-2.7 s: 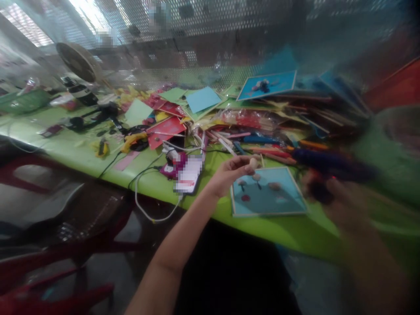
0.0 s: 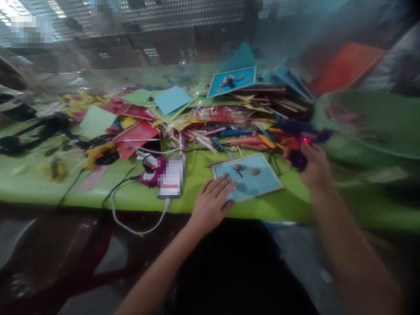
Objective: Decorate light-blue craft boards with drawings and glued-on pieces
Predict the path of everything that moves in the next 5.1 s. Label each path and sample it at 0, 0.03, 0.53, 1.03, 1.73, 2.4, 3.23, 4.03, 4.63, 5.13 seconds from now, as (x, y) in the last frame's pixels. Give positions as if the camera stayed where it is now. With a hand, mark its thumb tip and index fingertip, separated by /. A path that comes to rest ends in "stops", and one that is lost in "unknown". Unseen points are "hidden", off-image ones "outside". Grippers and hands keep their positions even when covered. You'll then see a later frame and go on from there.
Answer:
dark blue hot glue gun: (302, 136) (308, 136) (356, 176) (342, 185) (328, 178) (328, 178) (328, 178) (328, 178) hidden hidden
light-blue framed craft board: (247, 178) (247, 178) (247, 178) (247, 178) (246, 187) (243, 187) (246, 186) (242, 192) (244, 192) (245, 175)
small pale shell: hidden hidden (227, 187) (209, 186) stops
left hand: (232, 199)/(236, 184) (232, 198)/(236, 183) (226, 201)/(230, 190) (215, 205)/(216, 203) (224, 208)/(226, 190) (223, 209)/(222, 187) (219, 206)/(222, 191) (206, 218)/(208, 202) (194, 222)/(193, 201) (205, 174)/(200, 163)
right hand: (302, 145)/(290, 147) (307, 144)/(295, 146) (353, 179)/(345, 186) (356, 184)/(352, 191) (253, 189)/(247, 174) (239, 184)/(231, 168) (255, 163)/(251, 161) (255, 165)/(255, 166) (259, 166)/(260, 166) (260, 149)/(261, 149)

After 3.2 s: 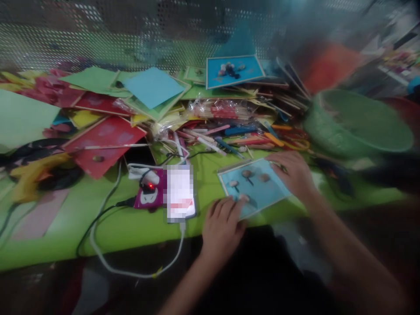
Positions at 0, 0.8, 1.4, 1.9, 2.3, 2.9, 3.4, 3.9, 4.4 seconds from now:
light-blue framed craft board: (255, 186) (253, 194) (253, 192) (257, 177) (253, 162) (249, 158) stops
left hand: (241, 216)/(244, 199) (235, 233)/(236, 216) (228, 244)/(217, 218) (226, 185)/(212, 170) (232, 158)/(227, 158) (226, 157)/(221, 156) (229, 158)/(221, 154) (228, 159)/(220, 155) (216, 154)/(221, 155)
right hand: (272, 164)/(265, 162) (265, 165)/(263, 165) (273, 166)/(271, 166) (275, 149)/(274, 149) (272, 130)/(269, 131) (267, 152)/(257, 141) (262, 154)/(260, 142) (263, 154)/(257, 142) (269, 139)/(265, 140)

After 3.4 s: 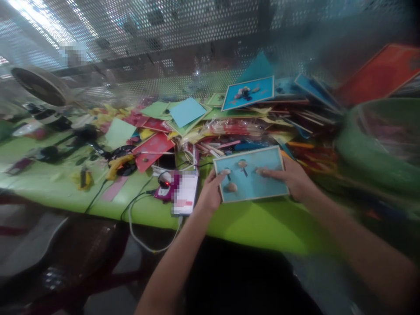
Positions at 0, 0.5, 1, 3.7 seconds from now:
light-blue framed craft board: (251, 175) (250, 176) (252, 176) (262, 77)
left hand: (226, 171)/(224, 167) (226, 172)/(224, 167) (219, 166)/(227, 167) unknown
right hand: (259, 172)/(263, 159) (260, 172)/(260, 159) (276, 157)/(273, 157) (263, 169)/(254, 172)

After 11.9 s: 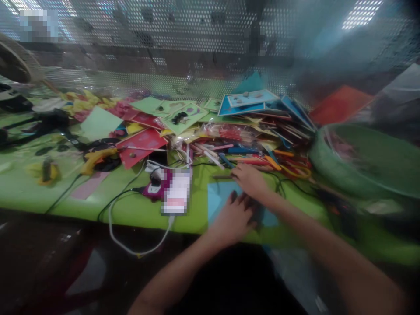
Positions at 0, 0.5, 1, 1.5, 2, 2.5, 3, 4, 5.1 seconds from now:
short thin wooden stick: hidden (246, 170) (246, 170) (246, 170) hidden hidden hidden (248, 176) (254, 175)
right hand: (234, 175)/(231, 175) (264, 162)/(262, 163) (261, 167)/(260, 167) (258, 167)/(253, 165) (251, 172)/(251, 175) (256, 170)/(253, 171) (258, 174)/(252, 173) (250, 175)/(249, 177) (255, 168)/(259, 167)

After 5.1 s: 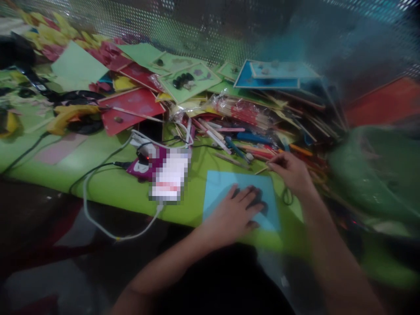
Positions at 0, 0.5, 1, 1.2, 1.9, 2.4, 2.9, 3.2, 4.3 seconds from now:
long red and tan stick: hidden hidden hidden hidden hidden hidden (320, 175) (279, 174) (268, 180)
left hand: (257, 224)/(264, 205) (257, 225)/(264, 207) (258, 227)/(265, 208) (256, 226)/(265, 208) (256, 226)/(264, 207) (259, 227)/(263, 209) (264, 201)/(274, 187) (254, 175)/(251, 178) (228, 193)/(228, 201)

